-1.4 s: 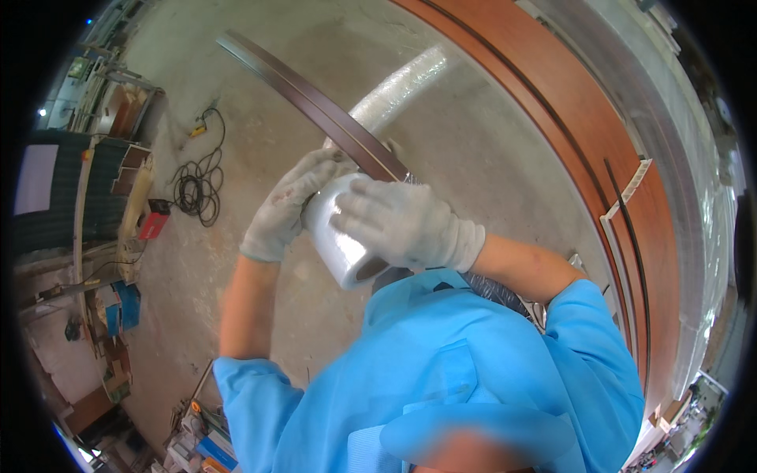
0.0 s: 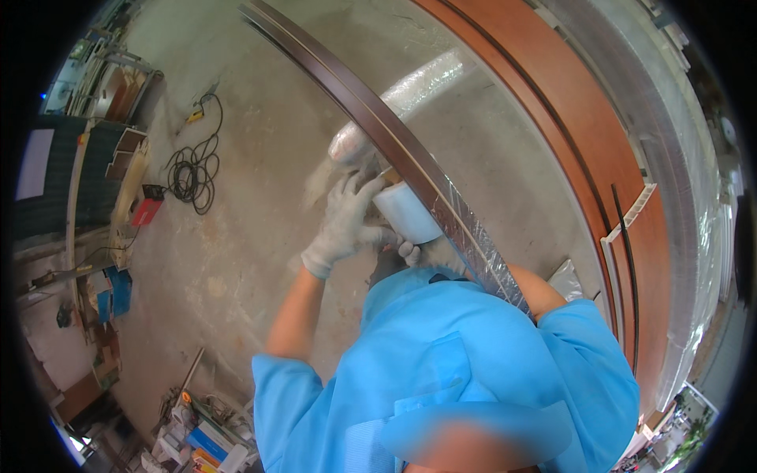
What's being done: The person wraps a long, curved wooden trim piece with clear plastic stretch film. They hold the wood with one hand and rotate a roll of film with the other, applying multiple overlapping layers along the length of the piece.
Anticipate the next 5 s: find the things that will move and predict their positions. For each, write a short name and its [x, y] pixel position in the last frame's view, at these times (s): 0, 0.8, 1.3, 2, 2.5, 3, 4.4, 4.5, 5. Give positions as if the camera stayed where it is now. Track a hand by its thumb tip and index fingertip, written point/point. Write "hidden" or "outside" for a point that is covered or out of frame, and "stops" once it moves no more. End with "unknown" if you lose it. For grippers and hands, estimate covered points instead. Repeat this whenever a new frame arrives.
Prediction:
roll of clear stretch film: [409, 213] [369, 259] [384, 237] [477, 138] [388, 185] [365, 192] [469, 92] [486, 77] [363, 170]
long dark brown wooden trim: [400, 151] [388, 137] [354, 126] [378, 156] [389, 101] [393, 102] [333, 86] [332, 80] [367, 110]
left hand: [391, 229]/[378, 178] [353, 194]/[379, 195] [380, 148]/[392, 116] [374, 144]/[397, 127] [299, 136]/[257, 77] [347, 206]/[346, 183] [329, 83]/[353, 62] [327, 84]/[356, 55] [342, 196]/[336, 130]
right hand: [415, 217]/[404, 212] [427, 272]/[386, 242] [428, 217]/[430, 178] [463, 141]/[449, 137] [391, 195]/[387, 194] [436, 153]/[431, 137] [521, 38]/[484, 27] [501, 45]/[475, 42] [387, 188]/[390, 177]

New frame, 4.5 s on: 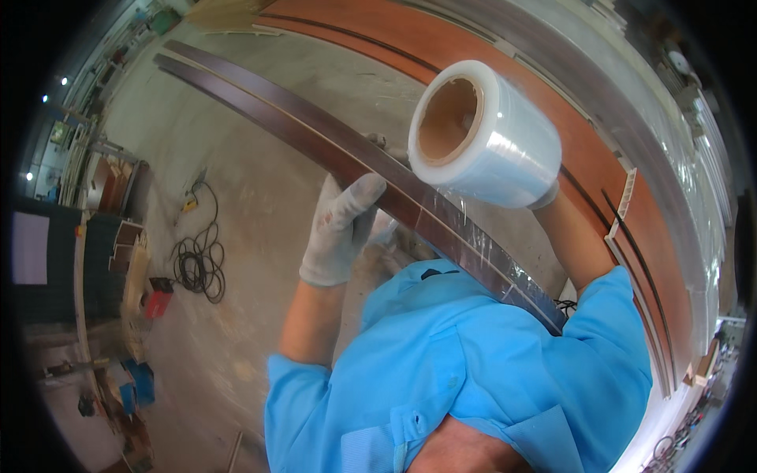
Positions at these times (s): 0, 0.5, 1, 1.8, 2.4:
roll of clear stretch film: [485, 136] [392, 241] [381, 289] [434, 147] [372, 253]
long dark brown wooden trim: [373, 173] [375, 182] [396, 162] [380, 149] [378, 133]
left hand: [376, 179]/[383, 143] [389, 271]/[370, 213] [346, 245]/[349, 203] [406, 190]/[398, 125] [296, 236]/[290, 144]
right hand: [494, 106]/[467, 104] [412, 251]/[409, 239] [465, 298]/[427, 256] [432, 167]/[421, 159] [467, 258]/[426, 220]

